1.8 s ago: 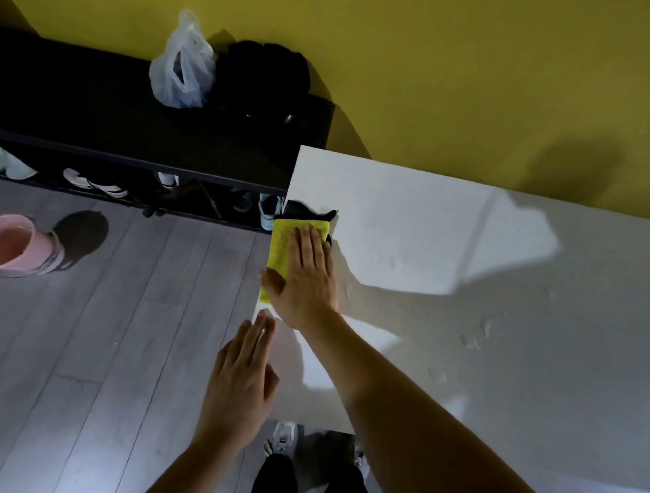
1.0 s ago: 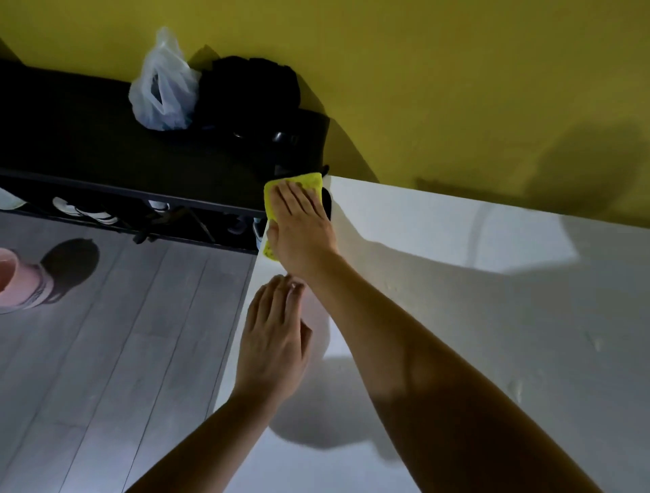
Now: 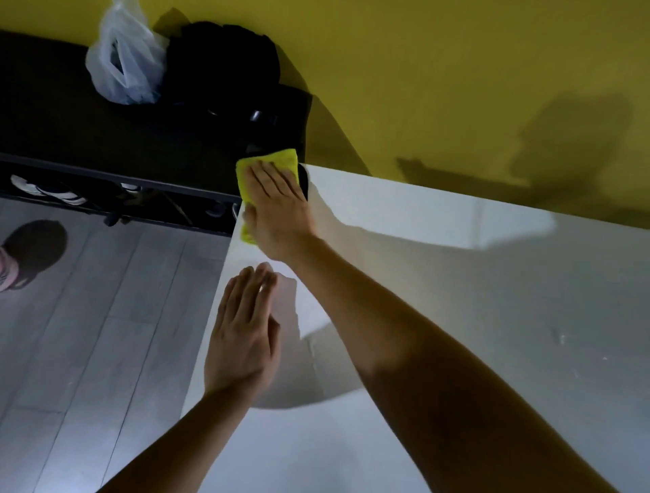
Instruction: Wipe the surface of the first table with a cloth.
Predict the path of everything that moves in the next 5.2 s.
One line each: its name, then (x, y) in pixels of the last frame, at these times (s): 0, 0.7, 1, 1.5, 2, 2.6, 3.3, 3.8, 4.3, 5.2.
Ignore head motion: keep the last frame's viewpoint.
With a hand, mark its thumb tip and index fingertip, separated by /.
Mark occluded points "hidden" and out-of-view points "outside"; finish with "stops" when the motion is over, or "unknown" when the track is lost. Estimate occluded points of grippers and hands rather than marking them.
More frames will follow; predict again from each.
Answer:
yellow and black cloth: (270, 194) (446, 250) (291, 265) (449, 335) (239, 345) (361, 413) outside (288, 469) outside outside
left hand: (267, 311)/(267, 272) (258, 313)/(263, 273) (256, 311)/(257, 296) (217, 417)/(211, 366) (193, 413)/(203, 373) (186, 421)/(200, 373) (237, 465)/(231, 408) (241, 464)/(236, 402) (381, 478)/(387, 426) (397, 452)/(395, 398)
right hand: (246, 203)/(251, 163) (421, 251)/(433, 224) (263, 284)/(267, 245) (425, 336)/(442, 304) (222, 365)/(225, 319) (332, 423)/(353, 372) outside/(459, 459) outside/(263, 437) outside (620, 479)/(635, 438)

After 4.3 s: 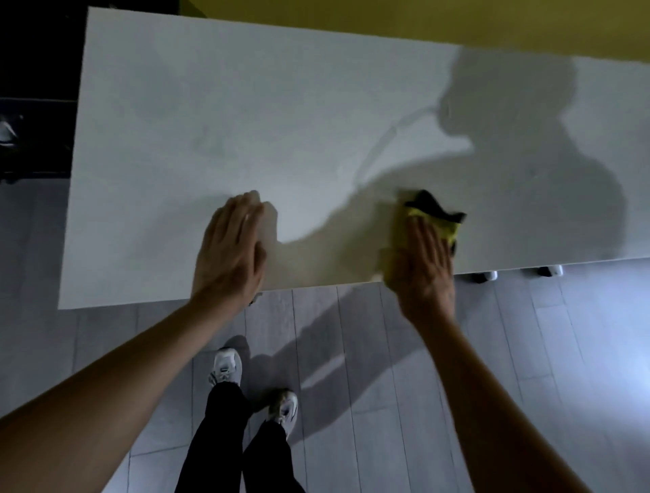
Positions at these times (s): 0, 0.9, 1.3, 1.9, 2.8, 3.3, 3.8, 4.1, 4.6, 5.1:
yellow and black cloth: (427, 240) (456, 206) (308, 184) (425, 159) (491, 134) (345, 90) (435, 59) (293, 59) (474, 73) (354, 102)
left hand: (255, 240)/(254, 204) (264, 219)/(259, 185) (266, 223)/(257, 188) (267, 222)/(260, 184) (317, 153)/(315, 116) (319, 145)/(310, 111) (319, 143)/(308, 112) (316, 144)/(308, 112) (316, 144)/(306, 109) (317, 141)/(303, 111)
right hand: (400, 253)/(418, 220) (436, 207)/(449, 183) (292, 208)/(288, 177) (394, 165)/(416, 141) (467, 136)/(483, 116) (329, 103)/(323, 76) (413, 58)/(428, 43) (280, 77)/(270, 46) (453, 77)/(464, 59) (348, 123)/(340, 92)

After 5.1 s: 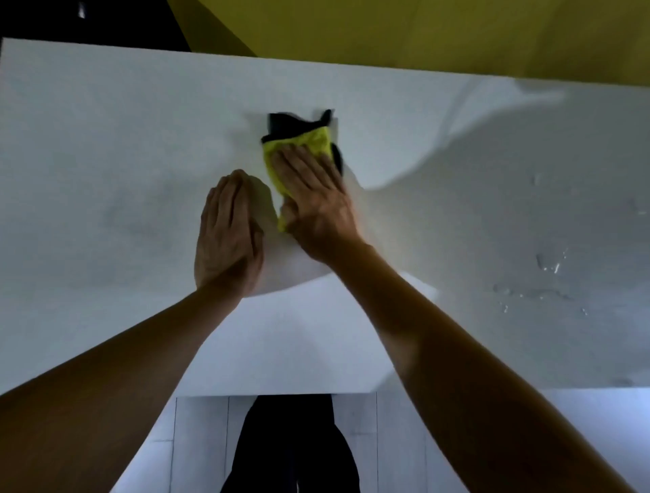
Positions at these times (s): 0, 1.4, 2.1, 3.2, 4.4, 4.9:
yellow and black cloth: (303, 169) (332, 318) (632, 342) (567, 275) (603, 263) (494, 256)
left hand: (250, 218)/(238, 177) (269, 232)/(269, 195) (454, 303)/(459, 262) (447, 299)/(452, 260) (444, 296)/(446, 255) (445, 293)/(436, 255)
right hand: (292, 195)/(286, 156) (302, 346)/(307, 297) (601, 347)/(617, 315) (537, 284)/(542, 258) (578, 270)/(585, 242) (477, 283)/(475, 249)

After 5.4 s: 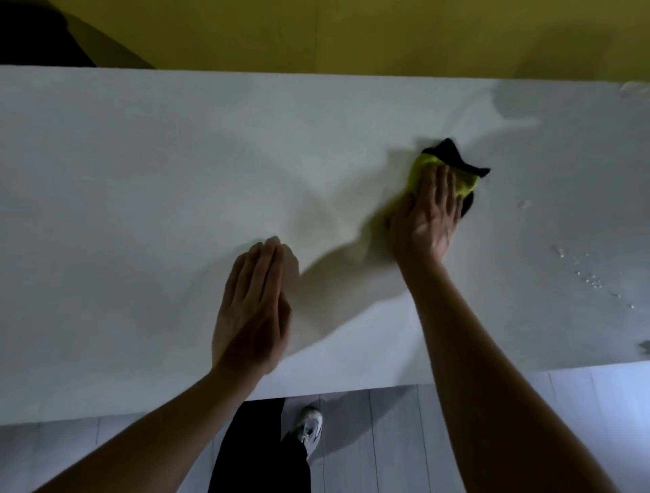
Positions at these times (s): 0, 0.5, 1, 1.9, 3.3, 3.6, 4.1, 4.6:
yellow and black cloth: (443, 186) (392, 145) (288, 130) (262, 92) (447, 115) (516, 98) (460, 128) (561, 154)
left hand: (276, 292)/(273, 247) (278, 290)/(274, 247) (262, 183)/(246, 156) (261, 193)/(255, 157) (404, 193)/(406, 152) (410, 189)/(411, 149) (411, 186)/(410, 152) (412, 184)/(412, 150)
right hand: (409, 197)/(433, 170) (372, 166)/(381, 135) (275, 160)/(270, 126) (255, 115)/(247, 86) (431, 135)/(428, 104) (501, 114)/(497, 86) (444, 150)/(438, 121) (525, 167)/(541, 138)

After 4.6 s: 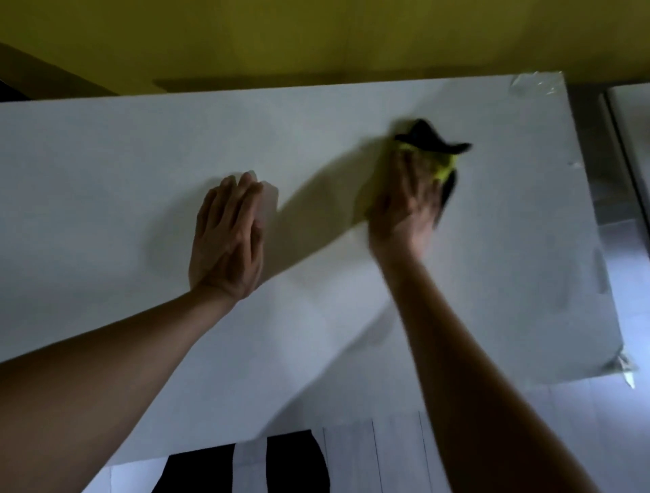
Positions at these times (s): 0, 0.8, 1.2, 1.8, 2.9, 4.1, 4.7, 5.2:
yellow and black cloth: (421, 174) (385, 250) (433, 283) (295, 357) (601, 339) (490, 263) (481, 194) (581, 141)
left hand: (252, 221)/(252, 181) (254, 222)/(255, 183) (255, 223)/(255, 184) (255, 224)/(255, 187) (435, 268)/(443, 228) (439, 245)/(436, 205) (434, 242)/(430, 206) (443, 242)/(433, 202)
right hand: (385, 190)/(402, 155) (357, 282)/(364, 239) (413, 302)/(417, 273) (273, 402)/(272, 359) (573, 345)/(592, 316) (471, 298)/(460, 257) (461, 221)/(458, 191) (548, 151)/(565, 120)

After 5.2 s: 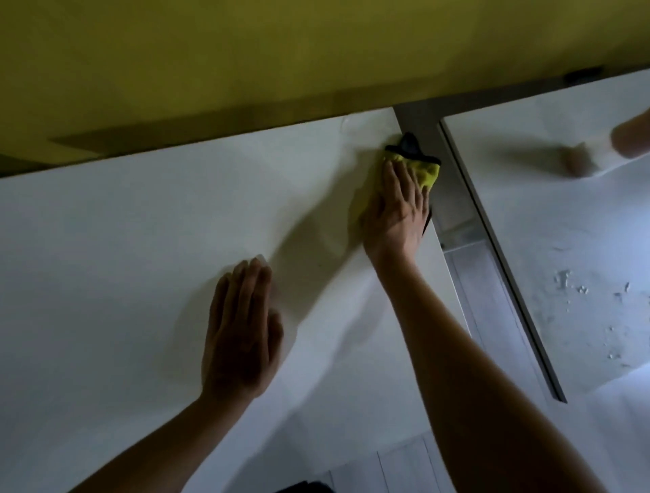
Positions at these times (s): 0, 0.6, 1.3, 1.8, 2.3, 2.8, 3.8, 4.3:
yellow and black cloth: (407, 183) (371, 128) (386, 131) (413, 192) (386, 127) (415, 195) (436, 243) (439, 268)
left hand: (273, 309)/(260, 267) (279, 258)/(269, 218) (296, 212)/(284, 173) (295, 212)/(283, 175) (354, 193)/(348, 151) (360, 188)/(351, 150) (364, 181)/(356, 143) (364, 183)/(355, 145)
right hand: (378, 196)/(392, 162) (355, 150)/(350, 117) (364, 155)/(361, 125) (385, 213)/(421, 170) (387, 105)/(399, 107) (418, 178)/(424, 177) (441, 226)/(446, 224) (445, 260)/(454, 251)

